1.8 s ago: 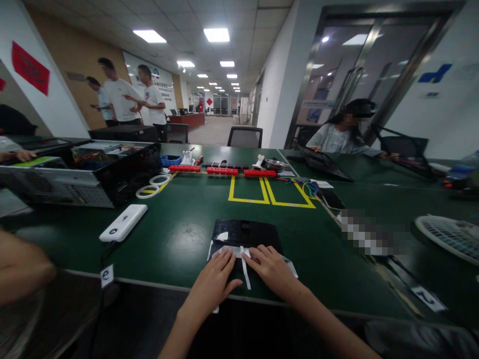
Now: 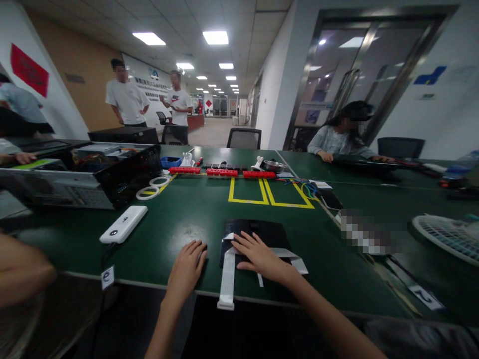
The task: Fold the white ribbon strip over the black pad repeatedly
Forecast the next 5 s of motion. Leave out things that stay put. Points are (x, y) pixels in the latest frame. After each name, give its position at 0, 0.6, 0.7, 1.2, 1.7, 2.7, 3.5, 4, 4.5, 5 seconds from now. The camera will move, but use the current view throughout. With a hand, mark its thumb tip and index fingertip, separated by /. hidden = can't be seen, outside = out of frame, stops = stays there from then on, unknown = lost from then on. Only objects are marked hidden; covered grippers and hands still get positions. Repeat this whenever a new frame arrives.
black rectangular pad: (256, 244) (312, 233) (315, 233) (318, 234) (318, 234) (290, 238) (248, 248) stops
white ribbon cable strip: (252, 251) (309, 238) (313, 238) (317, 239) (333, 218) (356, 219) (356, 219) (356, 219) (355, 217) (277, 218)
left hand: (205, 253)/(208, 245) (205, 252)/(208, 245) (205, 253)/(208, 245) (205, 252)/(208, 245) (205, 252)/(208, 245) (206, 253)/(209, 245) (218, 269)/(218, 248) (218, 269)/(218, 248) (217, 269)/(217, 248) (205, 250)/(212, 244)
right hand: (237, 268)/(230, 245) (300, 249)/(290, 230) (303, 249)/(294, 230) (319, 242)/(304, 233) (354, 231)/(350, 227) (280, 242)/(279, 229) (243, 263)/(237, 245) (353, 228)/(355, 219) (379, 231)/(364, 231) (321, 239)/(308, 230)

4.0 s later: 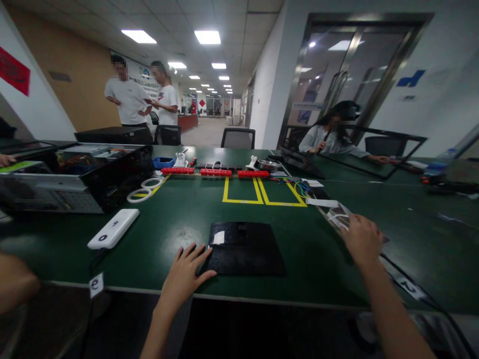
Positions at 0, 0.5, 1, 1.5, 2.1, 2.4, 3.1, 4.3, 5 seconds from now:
black rectangular pad: (244, 247) (244, 247) (244, 247) (244, 247) (244, 247) (244, 247) (244, 247) (280, 233) (310, 228)
white ribbon cable strip: (346, 215) (345, 214) (270, 217) (240, 250) (241, 252) (240, 251) (241, 253) (277, 238) (305, 233)
left hand: (213, 270)/(212, 249) (212, 270)/(212, 249) (199, 252)/(207, 246) (234, 276)/(239, 255) (248, 289)/(245, 257) (251, 290)/(246, 256) (249, 284)/(245, 254) (202, 253)/(207, 246) (203, 254)/(208, 246)
right hand: (344, 224)/(345, 215) (367, 226)/(354, 227) (313, 236)/(301, 228) (275, 259)/(256, 256) (279, 259)/(258, 258) (283, 259)/(258, 258) (274, 274)/(260, 255) (268, 252)/(255, 237) (302, 236)/(294, 230)

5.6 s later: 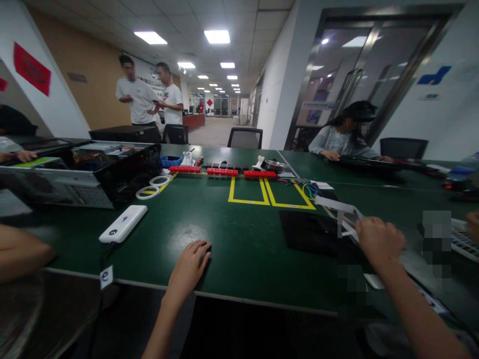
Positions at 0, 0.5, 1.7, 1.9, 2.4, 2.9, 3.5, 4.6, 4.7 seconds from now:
black rectangular pad: (317, 232) (311, 233) (252, 251) (252, 251) (252, 251) (252, 251) (252, 251) (252, 238) (252, 238)
white ribbon cable strip: (352, 211) (348, 221) (348, 221) (346, 219) (344, 218) (295, 213) (246, 245) stops
left hand: (208, 253)/(212, 245) (209, 253)/(212, 245) (218, 270)/(220, 247) unknown
right hand: (358, 220)/(359, 226) (306, 234)/(304, 224) (298, 223)/(300, 210) (334, 227)/(340, 215) (352, 229)/(346, 227) (316, 231)/(301, 218) (259, 251)/(248, 245) (256, 254)/(243, 245) (257, 260)/(244, 245)

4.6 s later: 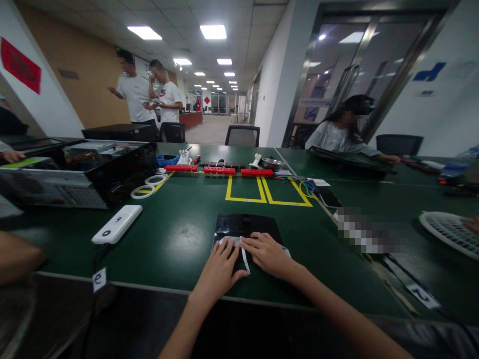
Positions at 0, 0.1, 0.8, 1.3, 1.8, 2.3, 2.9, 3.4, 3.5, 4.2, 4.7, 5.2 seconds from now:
black rectangular pad: (248, 237) (248, 237) (248, 237) (248, 237) (248, 238) (294, 229) (314, 229) (314, 229) (314, 229) (314, 229) (314, 229) (291, 236)
white ribbon cable strip: (239, 242) (240, 242) (240, 242) (240, 242) (240, 241) (290, 234) (307, 233) (333, 216) (343, 216) (345, 223) (349, 214) (352, 216)
left hand: (245, 272)/(241, 245) (246, 272)/(241, 244) (246, 268)/(241, 245) (197, 251)/(203, 246) stops
right hand: (252, 253)/(239, 244) (253, 259)/(240, 244) (253, 266)/(241, 244) (257, 274)/(241, 265) (229, 261)/(224, 240) (281, 246)/(273, 229) (328, 246)/(308, 233) (361, 235)/(350, 228) (372, 232)/(365, 230) (308, 226)/(306, 218) (319, 217)/(320, 209) (289, 230)/(291, 219)

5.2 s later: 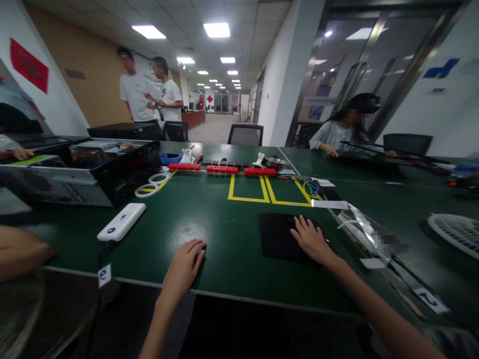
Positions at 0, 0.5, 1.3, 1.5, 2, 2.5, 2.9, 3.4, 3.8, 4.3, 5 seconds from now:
black rectangular pad: (294, 236) (246, 245) (243, 245) (243, 245) (243, 245) (243, 245) (243, 244) (246, 232) stops
white ribbon cable strip: (357, 217) (357, 217) (357, 217) (356, 215) (316, 208) (237, 245) (236, 246) (241, 236) stops
left hand: (203, 251)/(207, 245) (213, 266)/(214, 245) unknown
right hand: (292, 230)/(294, 219) (242, 238)/(249, 223) (360, 233)/(357, 218) (366, 236)/(356, 221) (337, 230)/(324, 206) (272, 255)/(243, 246) (265, 257)/(238, 251) (270, 245)/(242, 239) (263, 243)/(241, 242) (262, 246)/(241, 241) (260, 253)/(240, 246)

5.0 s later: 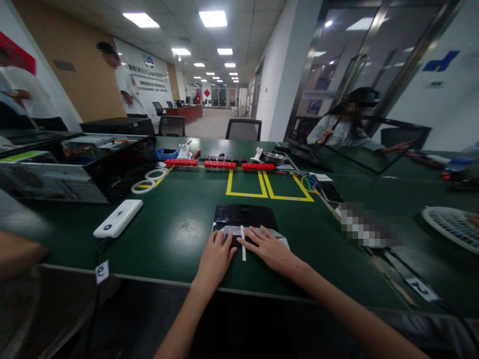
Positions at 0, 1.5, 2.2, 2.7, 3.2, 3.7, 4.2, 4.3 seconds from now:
black rectangular pad: (245, 226) (286, 227) (315, 228) (315, 228) (315, 228) (295, 230) (252, 238) (248, 238)
white ribbon cable strip: (241, 231) (283, 233) (314, 234) (324, 223) (350, 205) (349, 210) stops
left hand: (234, 246)/(234, 232) (200, 244)/(206, 237) (200, 244)/(205, 237) (200, 244)/(205, 237) (200, 244)/(206, 236) (201, 244)/(205, 236) (210, 252)/(211, 237) (214, 260)/(214, 238)
right hand: (258, 247)/(238, 240) (272, 245)/(262, 225) (330, 243)/(303, 230) (344, 230)/(332, 224) (334, 223)/(330, 214) (284, 234)/(285, 219) (238, 244)/(244, 226) (233, 244)/(241, 226)

